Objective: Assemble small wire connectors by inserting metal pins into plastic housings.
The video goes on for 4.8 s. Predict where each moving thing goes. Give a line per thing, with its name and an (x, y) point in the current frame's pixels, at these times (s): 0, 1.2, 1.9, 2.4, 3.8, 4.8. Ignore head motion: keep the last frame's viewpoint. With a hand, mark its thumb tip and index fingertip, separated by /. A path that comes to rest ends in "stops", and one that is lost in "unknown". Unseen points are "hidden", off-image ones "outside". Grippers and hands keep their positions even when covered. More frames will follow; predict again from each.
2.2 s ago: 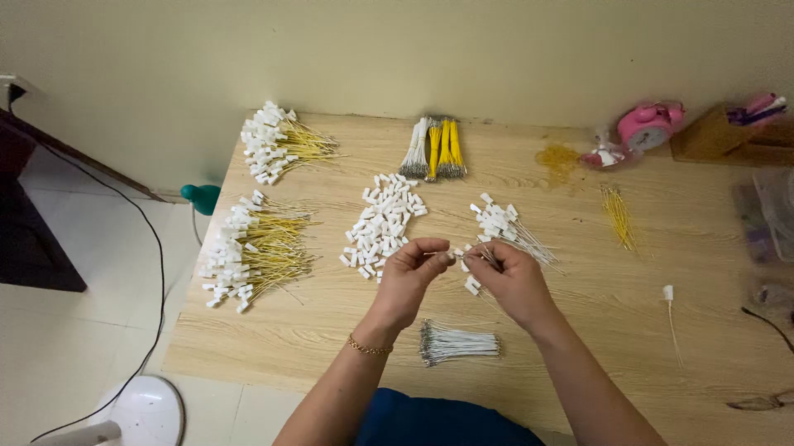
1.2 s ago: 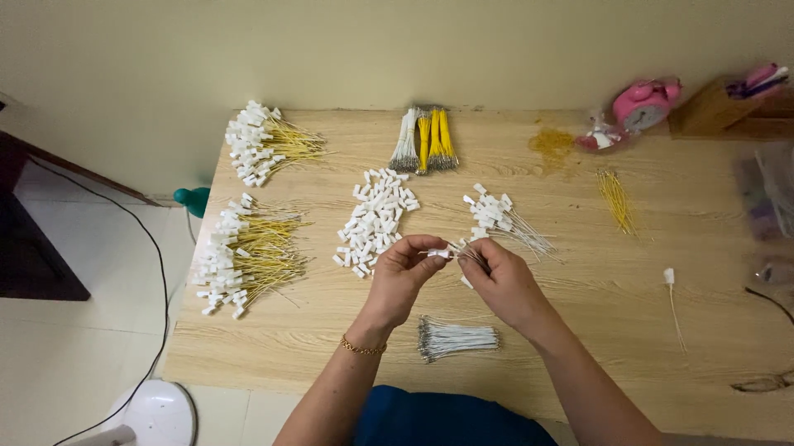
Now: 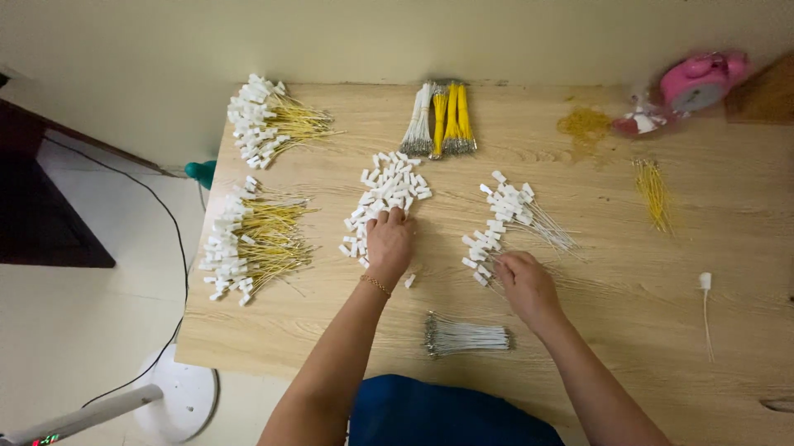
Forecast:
white plastic connector housing: hidden (453, 251) (458, 251) (458, 250) (464, 264) hidden
small bunch of white pinned wires: (499, 258) (492, 251) (495, 258) (495, 258) (484, 266) (494, 262)
left hand: (409, 230)/(410, 229) (457, 253)/(459, 237) (448, 246)/(459, 240) (445, 245)/(457, 241) (456, 257)/(459, 257) (418, 281)/(414, 272)
right hand: (500, 270)/(497, 263) (482, 264)/(480, 256) (478, 270)/(483, 262) (484, 270)/(486, 263) (480, 276)/(479, 270) (485, 269)/(483, 264)

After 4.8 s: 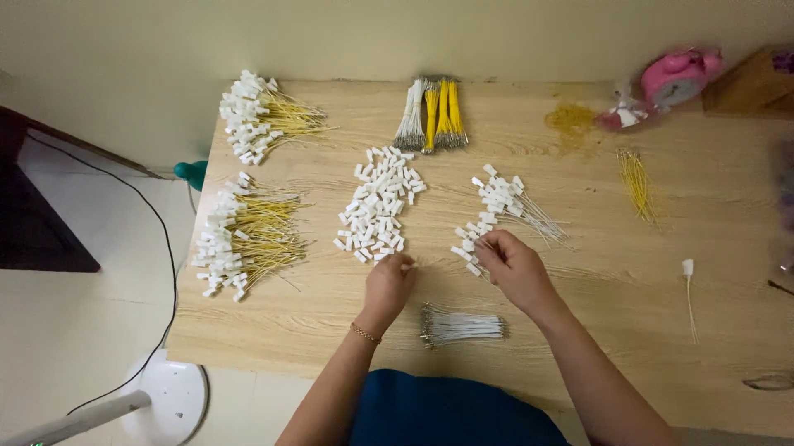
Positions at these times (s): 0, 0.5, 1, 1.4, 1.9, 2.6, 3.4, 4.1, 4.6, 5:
white plastic connector housing: hidden (449, 245) (451, 249) (442, 245) (442, 247) (449, 252) (454, 261) (454, 261) (454, 261) hidden
small bunch of white pinned wires: (489, 247) (477, 248) (478, 249) (484, 251) (483, 252) (479, 255) (480, 256) (484, 251) (477, 257) (478, 259)
left hand: (414, 271)/(410, 263) (448, 248)/(453, 240) (447, 249)/(451, 239) (442, 251)/(443, 235) (440, 251)/(442, 237) (451, 254)/(454, 244) (402, 256)/(395, 245) (398, 260)/(397, 251) (404, 261)/(400, 256) (434, 256)/(437, 243)
right hand: (481, 254)/(479, 249) (468, 259)/(464, 252) (465, 257)/(463, 250) (474, 255)/(467, 253) (475, 261)/(471, 261) (470, 264)/(467, 265) (488, 263)/(479, 257) (473, 258)/(474, 252) (467, 261)/(466, 256) (471, 269)/(466, 262)

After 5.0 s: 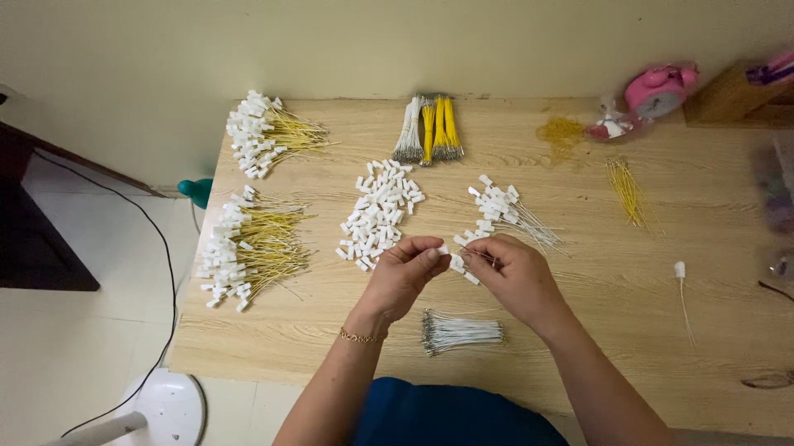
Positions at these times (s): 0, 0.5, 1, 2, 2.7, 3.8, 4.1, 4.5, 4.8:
white plastic connector housing: (442, 250) (445, 256) (448, 260) (458, 301) stops
white plastic connector housing: hidden hidden (378, 282) hidden (427, 261) (463, 265) (480, 239) (469, 249) (467, 234)
left hand: (435, 254)/(438, 242) (436, 254)/(439, 246) (438, 256)/(440, 250) (382, 287)/(368, 284) (426, 260)/(429, 245) (445, 266)/(449, 253) (451, 267)/(454, 259) (423, 269)/(417, 257) (381, 281)/(375, 270)
right hand: (471, 263)/(465, 257) (469, 264)/(465, 257) (462, 267)/(464, 266) (478, 265)/(474, 260) (463, 268)/(462, 262) (467, 271)/(463, 270) (473, 274)/(471, 277) (474, 292)/(471, 282) (467, 300)/(471, 287)

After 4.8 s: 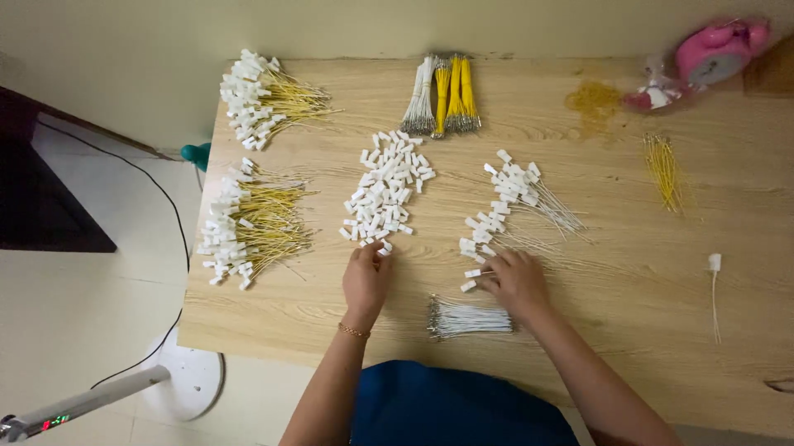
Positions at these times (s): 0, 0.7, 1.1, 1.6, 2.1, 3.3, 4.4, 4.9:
white plastic connector housing: hidden hidden (414, 252) (438, 257) (452, 240) (455, 236) (483, 245) (490, 255)
small bunch of white pinned wires: hidden hidden (461, 281) (480, 253) (473, 249) (499, 251) (496, 246) (507, 235)
left hand: (389, 259)/(382, 247) (414, 242)/(415, 236) (417, 261)/(414, 245) (437, 262)/(439, 249) (449, 248)/(451, 246) (446, 245)/(450, 231) (473, 247)/(474, 242) (399, 255)/(376, 250)
right hand: (481, 283)/(486, 269) (462, 312)/(454, 293) (469, 289)/(473, 286) (481, 266)/(479, 257) (471, 260)/(471, 262) (491, 265)/(484, 257) (492, 264)/(493, 259) (506, 247)/(503, 240)

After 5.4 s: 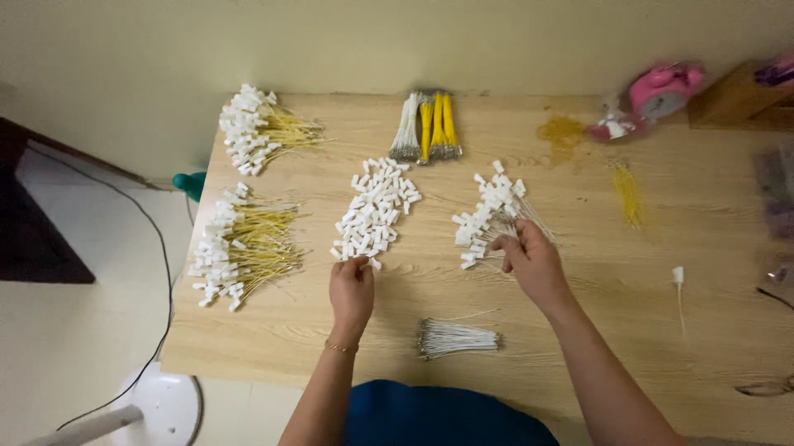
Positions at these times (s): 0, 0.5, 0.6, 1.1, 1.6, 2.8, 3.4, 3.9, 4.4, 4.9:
white plastic connector housing: hidden hidden (453, 257) (440, 254) (446, 257) (470, 275) hidden hidden hidden hidden
small bunch of white pinned wires: (510, 230) (483, 251) (483, 253) (481, 254) (478, 255) (500, 244) (479, 251) (477, 248) (477, 262) (485, 258)
left hand: (368, 268)/(367, 261) (450, 258)/(449, 248) (446, 259)/(447, 248) (428, 248)/(437, 240) (430, 244)/(440, 249) (466, 260)/(462, 265) (384, 271)/(362, 268) (419, 267)/(421, 257) (448, 263)/(449, 257) (432, 259)/(439, 241)
right hand: (506, 239)/(505, 229) (471, 266)/(468, 256) (468, 265)/(465, 258) (469, 269)/(467, 262) (470, 267)/(467, 263) (509, 247)/(505, 246) (478, 260)/(479, 257) (471, 259)/(472, 256) (465, 273)/(463, 267) (475, 268)/(471, 265)

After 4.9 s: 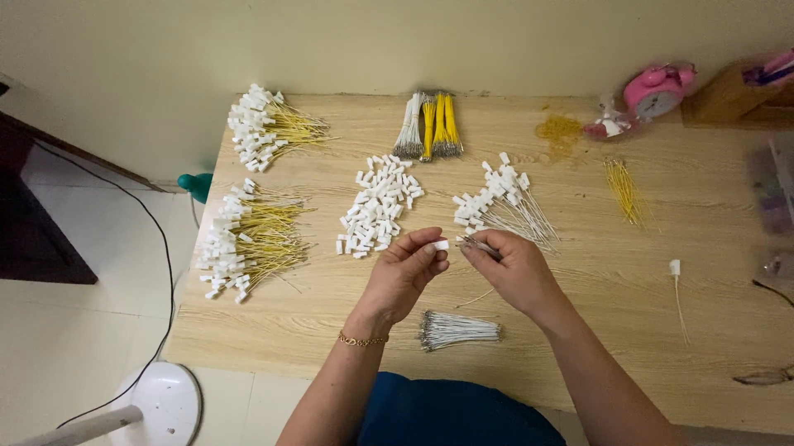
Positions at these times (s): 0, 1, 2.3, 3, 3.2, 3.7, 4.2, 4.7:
white plastic connector housing: (440, 245) (454, 248) (483, 248) (483, 248) (483, 248) hidden hidden hidden
small bunch of white pinned wires: (480, 247) (479, 244) hidden (451, 286) (469, 274) (481, 253) stops
single white pinned wire: (475, 299) (475, 299) (460, 308) hidden hidden hidden hidden hidden
left hand: (431, 248)/(437, 232) (442, 249)/(447, 240) (404, 255)/(406, 246) (432, 255)/(446, 251) (386, 245)/(384, 239) (389, 241)/(382, 237) (435, 240)/(439, 229) (438, 248)/(442, 237)
right hand: (471, 256)/(467, 253) (473, 258)/(475, 254) (470, 313)/(474, 309) (454, 293)/(450, 289) (469, 285)/(461, 277) (466, 263)/(467, 260) stops

